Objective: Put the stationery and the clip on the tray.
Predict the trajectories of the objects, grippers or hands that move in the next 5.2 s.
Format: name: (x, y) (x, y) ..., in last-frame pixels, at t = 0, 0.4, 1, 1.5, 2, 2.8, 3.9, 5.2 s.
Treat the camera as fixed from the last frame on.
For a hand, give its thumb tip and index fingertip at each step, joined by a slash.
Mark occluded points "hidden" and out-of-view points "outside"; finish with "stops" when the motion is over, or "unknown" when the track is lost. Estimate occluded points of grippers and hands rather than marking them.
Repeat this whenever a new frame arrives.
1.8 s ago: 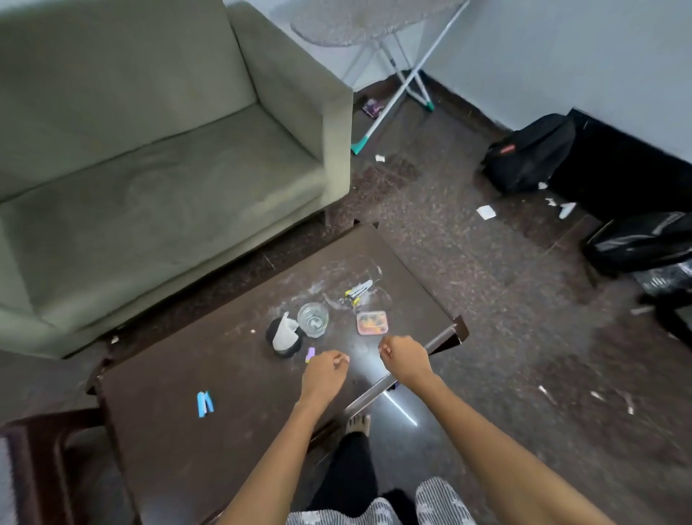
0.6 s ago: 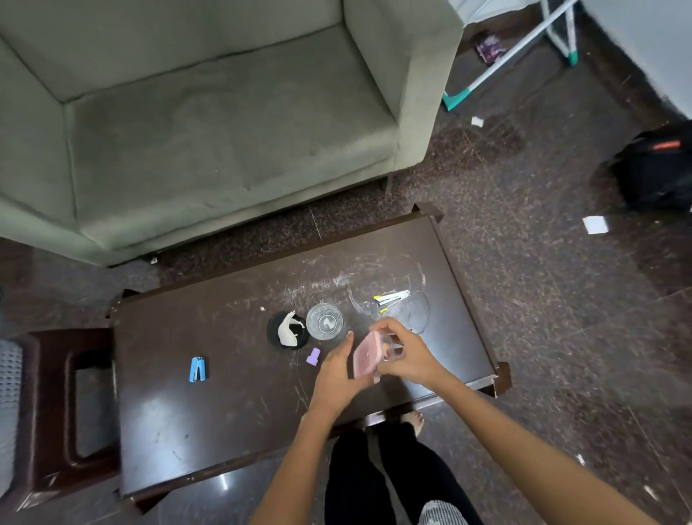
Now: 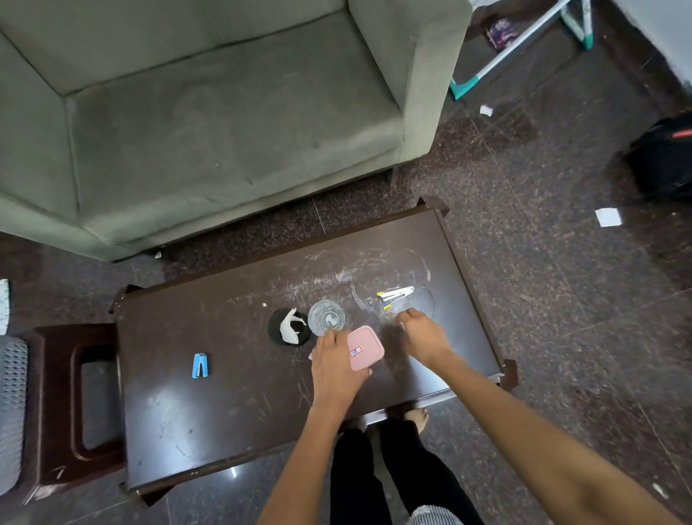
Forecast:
small pink lidded box: (363, 347) (363, 351) (344, 372) (288, 408) (36, 523) outside outside outside
bunch of pens with yellow caps: (396, 296) (393, 296) (376, 322) (323, 349) (119, 453) outside outside outside
left hand: (372, 370)/(350, 333) (370, 371)/(347, 337) (356, 395)/(329, 355) (305, 446)/(270, 400) outside outside outside outside
right hand: (410, 336)/(399, 320) (403, 315)/(396, 305) (383, 349)/(380, 342) (338, 376)/(331, 376) (108, 493)/(98, 499) outside outside outside

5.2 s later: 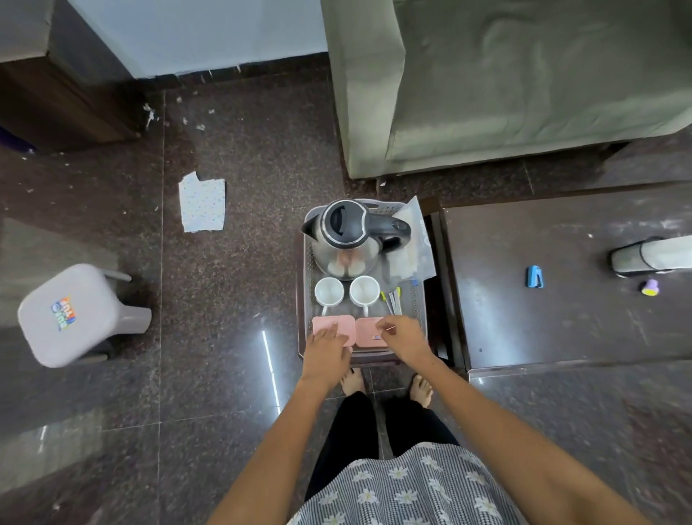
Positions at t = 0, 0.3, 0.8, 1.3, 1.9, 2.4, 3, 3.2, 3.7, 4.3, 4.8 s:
small blue stapler: (534, 277) (534, 277) (534, 277) (551, 289) (595, 299) (588, 300) (480, 297) (413, 312) (365, 335) (407, 307) (406, 318)
small purple clip: (650, 288) (650, 288) (650, 288) (650, 288) (659, 284) (624, 293) (520, 288) (448, 303) (410, 298) stops
left hand: (349, 346)/(350, 333) (450, 313)/(449, 311) (543, 286)/(538, 284) (571, 285)/(555, 282) (621, 291)/(612, 289) (612, 293)/(604, 290) (496, 292)/(489, 291) (424, 312)/(422, 311) (369, 334)/(365, 331) (393, 339)/(390, 325) (400, 346)/(388, 336)
right hand: (388, 333)/(380, 330) (488, 317)/(476, 313) (542, 286)/(537, 268) (566, 291)/(560, 274) (660, 298)/(658, 285) (634, 304)/(624, 297) (524, 296)/(511, 293) (453, 313)/(440, 311) (412, 315)/(409, 301) (402, 312)/(409, 300) (411, 321)/(409, 289)

